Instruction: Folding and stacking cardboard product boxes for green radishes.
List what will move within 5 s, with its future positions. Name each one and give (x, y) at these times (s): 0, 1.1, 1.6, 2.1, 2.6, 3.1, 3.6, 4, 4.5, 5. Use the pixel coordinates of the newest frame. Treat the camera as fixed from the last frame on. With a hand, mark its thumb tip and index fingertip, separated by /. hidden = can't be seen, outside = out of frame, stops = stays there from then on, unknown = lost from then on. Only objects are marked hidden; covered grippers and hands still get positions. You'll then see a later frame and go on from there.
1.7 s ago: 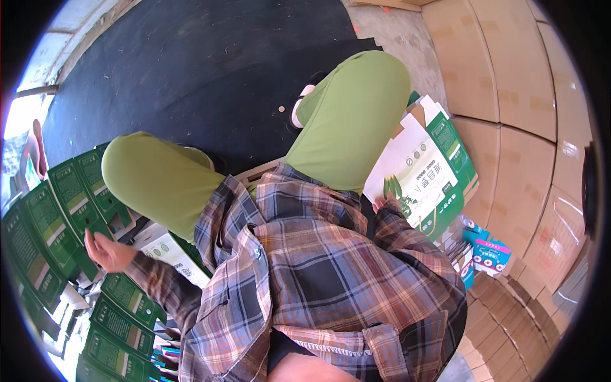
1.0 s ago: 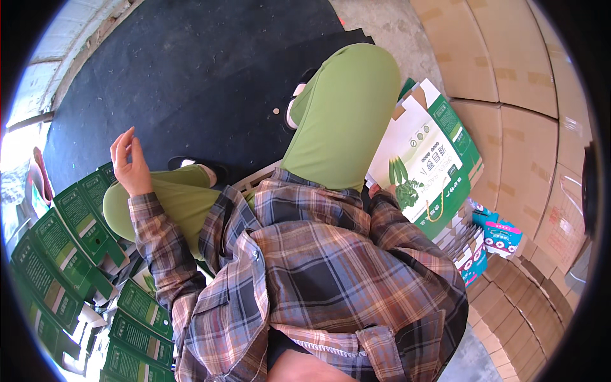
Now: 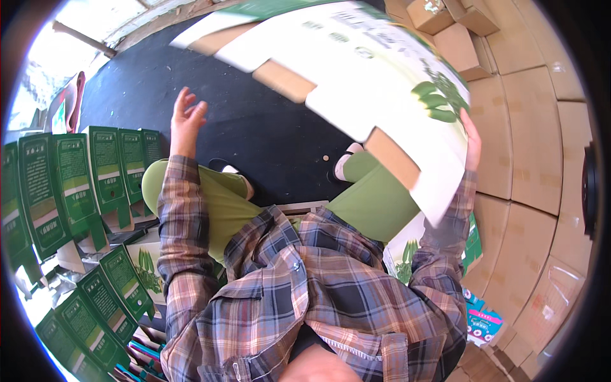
green and white cardboard radish box: (353, 81) (288, 101) (266, 96) (269, 97) (272, 102) (261, 105) (259, 103) (263, 102) (262, 105) (269, 111)
left hand: (198, 103)/(188, 89) (204, 120)/(200, 106) (166, 112)/(166, 107) (158, 114)/(145, 80) (217, 135)/(208, 103) (195, 121)/(174, 97) (223, 136)/(196, 100) (228, 130)/(222, 105) (237, 139)/(229, 118) (175, 102)/(175, 101)
right hand: (460, 108)/(441, 99) (356, 71)/(403, 52) (367, 80)/(376, 50) (357, 92)/(354, 83) (358, 92)/(358, 79) (334, 102)/(328, 81) (336, 93)/(327, 79) (326, 115)/(317, 83) unknown

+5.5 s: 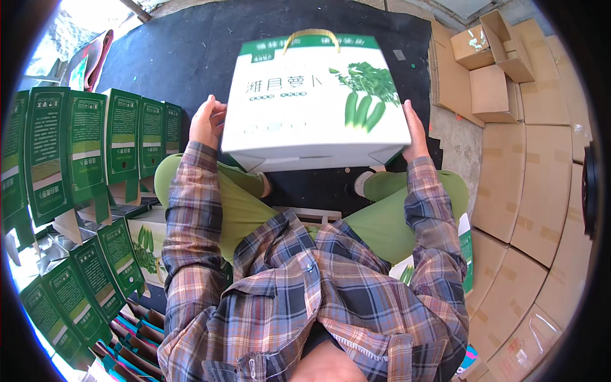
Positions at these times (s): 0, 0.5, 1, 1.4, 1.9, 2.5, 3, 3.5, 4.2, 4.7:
green and white cardboard radish box: (313, 103) (314, 100) (319, 115) (316, 119) (314, 121) (314, 123) (314, 123) (312, 120) (272, 64) (117, 244)
left hand: (209, 94)/(223, 97) (230, 105)/(238, 108) (253, 120)/(251, 100) (265, 130)/(259, 105) (268, 126)/(270, 112) (278, 150)/(284, 117) (279, 151)/(284, 118) (295, 148)/(302, 113) (279, 105)/(256, 65) (117, 325)/(104, 300)
right hand: (406, 100)/(391, 103) (392, 110)/(383, 107) (388, 117)/(385, 109) (386, 109)/(380, 108) (362, 150)/(360, 116) (362, 149)/(357, 116) (361, 150)/(357, 117) (357, 148)/(355, 113) (415, 109)/(418, 89) (412, 109)/(409, 94)

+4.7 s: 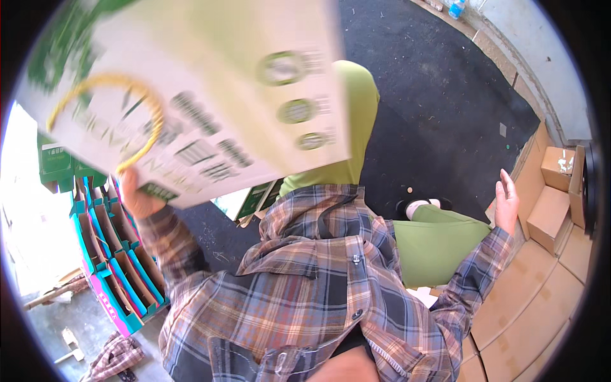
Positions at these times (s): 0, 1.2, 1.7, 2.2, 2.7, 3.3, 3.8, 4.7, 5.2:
green and white cardboard radish box: (196, 100) (202, 165) (200, 161) (213, 130) stops
green and white cardboard radish box: (423, 296) (423, 296) (423, 296) (423, 296) (423, 296) (447, 325) (487, 321) (450, 128) (426, 128)
left hand: (124, 176)/(130, 145) (176, 195)/(185, 186) (175, 194)/(176, 193) (295, 69)/(297, 43) (392, 107)/(406, 98) (382, 106)/(395, 97) (390, 115)/(403, 105) (360, 18)/(369, 11) (384, 66)/(386, 62)
right hand: (499, 180)/(503, 167) (494, 180)/(497, 170) (512, 180)/(515, 171) (452, 281)/(451, 280) (381, 314)/(374, 308) (378, 307)/(375, 298) (427, 326)/(429, 321) (519, 202)/(508, 191) (512, 181)/(509, 187)

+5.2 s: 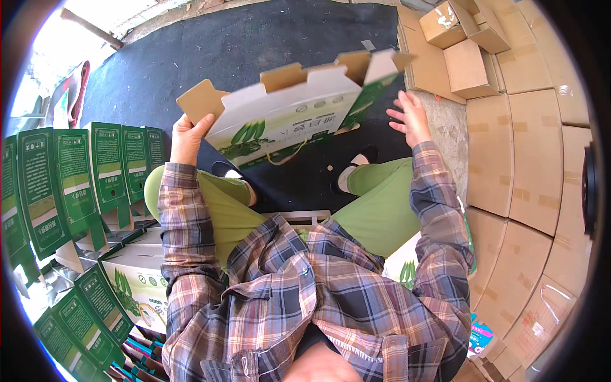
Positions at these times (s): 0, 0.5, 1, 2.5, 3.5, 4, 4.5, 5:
green and white cardboard radish box: (296, 113) (304, 120) (287, 99) (286, 121) (288, 114) (286, 116) (288, 125) (290, 129)
left hand: (210, 114)/(210, 107) (231, 149)/(228, 133) (187, 112)/(187, 108) (245, 147)/(231, 104) (251, 136)/(249, 107) (257, 148)/(254, 123) (220, 112)/(211, 101) (199, 107)/(210, 112)
right hand: (400, 89)/(405, 92) (370, 90)/(409, 71) (384, 104)/(382, 91) (346, 119)/(349, 97) (341, 139)/(336, 106) (343, 143)/(337, 117) (370, 100)/(369, 96) (377, 98)/(361, 113)

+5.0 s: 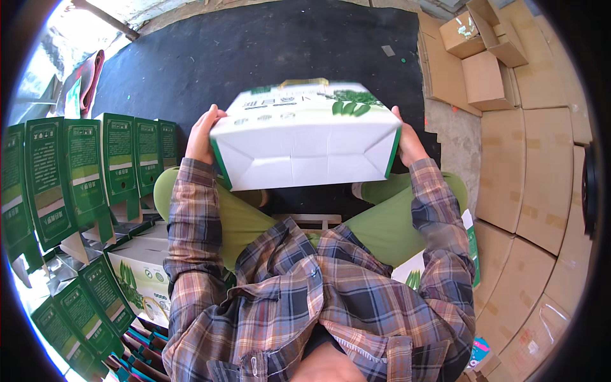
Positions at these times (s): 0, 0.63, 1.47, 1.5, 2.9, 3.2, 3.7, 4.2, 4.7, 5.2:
green and white cardboard radish box: (305, 132) (310, 111) (310, 122) (310, 122) (315, 121) (314, 118) (285, 66) (135, 181) (143, 314) (155, 307)
left hand: (214, 104)/(225, 110) (234, 121)/(241, 118) (254, 133)/(249, 111) (256, 137)/(249, 112) (286, 151)/(286, 113) (290, 150)/(289, 117) (261, 111)/(222, 84) (72, 282)/(69, 247) (159, 371)/(155, 353) (165, 359)/(162, 344)
right hand: (395, 106)/(378, 120) (384, 121)/(376, 119) (383, 103)/(375, 105) (382, 103)/(375, 105) (365, 145)/(361, 112) (365, 144)/(359, 110) (408, 96)/(416, 75) (375, 98)/(371, 82) (364, 95)/(358, 82) (365, 94)/(360, 81)

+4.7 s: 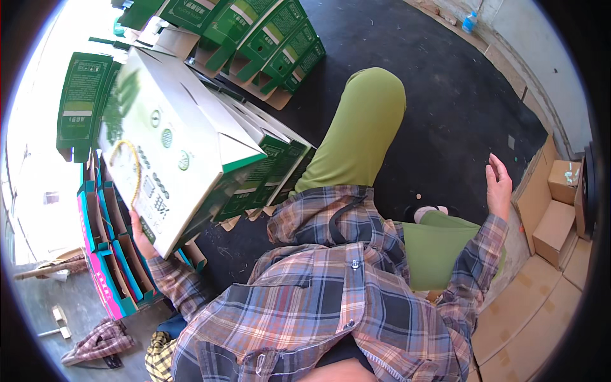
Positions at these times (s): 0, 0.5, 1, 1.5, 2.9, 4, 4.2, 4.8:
green and white cardboard radish box: (172, 153) (185, 159) (189, 145) (180, 132) stops
left hand: (133, 209)/(145, 192) (146, 205)/(156, 191) (147, 185)/(156, 176) (235, 146)/(223, 127) (313, 77)/(302, 69) (295, 72)/(278, 62) (309, 77)/(295, 70) (436, 100)/(450, 87)

